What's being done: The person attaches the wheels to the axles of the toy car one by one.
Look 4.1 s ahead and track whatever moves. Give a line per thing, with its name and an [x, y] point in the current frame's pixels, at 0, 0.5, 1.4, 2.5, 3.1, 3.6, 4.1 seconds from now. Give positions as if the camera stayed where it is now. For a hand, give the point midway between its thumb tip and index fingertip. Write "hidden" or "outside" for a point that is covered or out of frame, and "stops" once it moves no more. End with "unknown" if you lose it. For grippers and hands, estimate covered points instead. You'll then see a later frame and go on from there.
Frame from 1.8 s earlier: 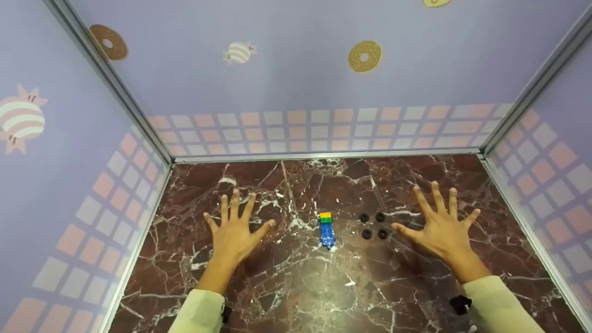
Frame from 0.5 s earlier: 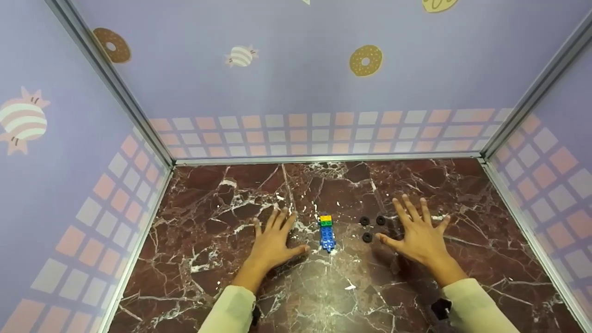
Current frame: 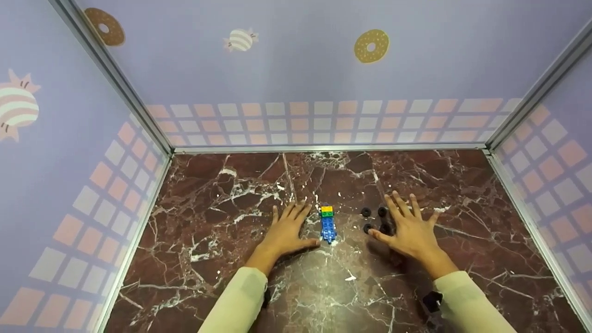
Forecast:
blue toy car with yellow and green blocks: [327, 224] [327, 224] [327, 224] [328, 225] [327, 223] [325, 219] [324, 211]
left hand: [312, 219] [319, 219] [323, 219] [323, 219] [322, 220] [324, 221] [322, 208]
right hand: [375, 209] [370, 211] [363, 218] stops

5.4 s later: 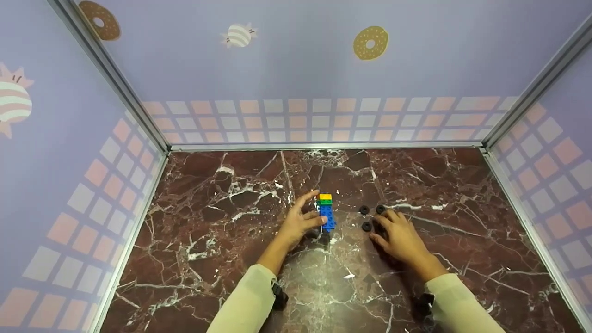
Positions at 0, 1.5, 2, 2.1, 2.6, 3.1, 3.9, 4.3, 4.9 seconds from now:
small black toy wheel: [366, 227] [366, 227] [366, 227] [366, 227] [366, 227] [366, 227] [367, 225] [366, 214] [359, 208]
right hand: [368, 222] [369, 221] [370, 221] [370, 221] [370, 222] [363, 222] [362, 219] [363, 211] [356, 206]

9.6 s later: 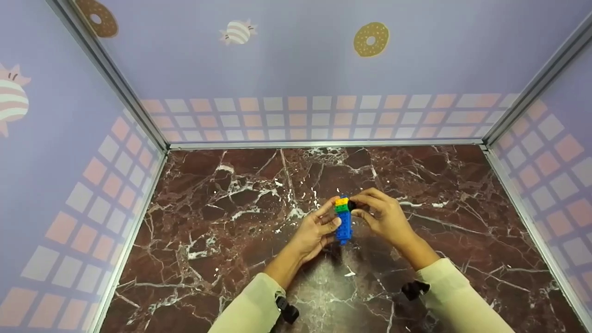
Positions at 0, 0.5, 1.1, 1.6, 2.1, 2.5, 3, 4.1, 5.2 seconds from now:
small black toy wheel: hidden hidden hidden hidden [384, 226] [384, 226] [384, 225] [383, 225] [368, 222]
right hand: [348, 203] [354, 201] [367, 208] [377, 215] [381, 224] [381, 225] [377, 223] [377, 220] [361, 217]

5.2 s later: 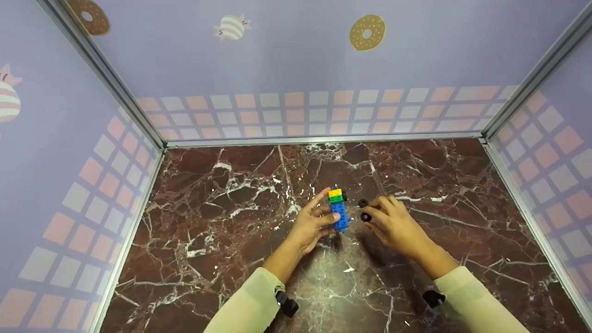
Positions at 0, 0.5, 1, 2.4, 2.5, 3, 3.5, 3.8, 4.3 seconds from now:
small black toy wheel: [366, 217] [357, 217] [354, 217] [352, 220] stops
right hand: [359, 213] [351, 214] [349, 214] [350, 218] stops

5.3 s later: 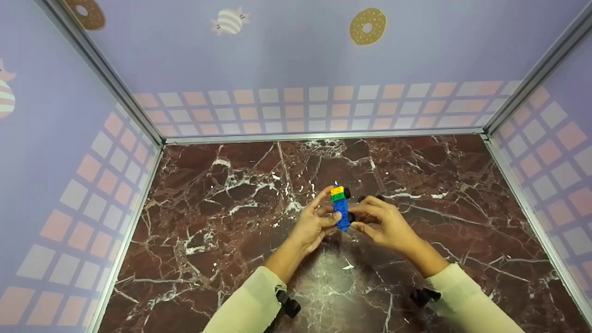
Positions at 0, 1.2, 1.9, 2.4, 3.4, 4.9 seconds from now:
blue toy car with yellow and green blocks: [340, 207] [341, 208] [347, 207] [349, 210] [348, 221] [341, 216]
small black toy wheel: [347, 192] [347, 195] [333, 196] [334, 217] hidden hidden
small black toy wheel: [352, 217] [354, 220] [361, 201] [350, 194] [338, 207] [330, 205]
left hand: [333, 197] [338, 194] [329, 198] [337, 213] [341, 213] [334, 209]
right hand: [346, 216] [344, 217] [357, 201] [353, 190] [339, 200] [368, 198]

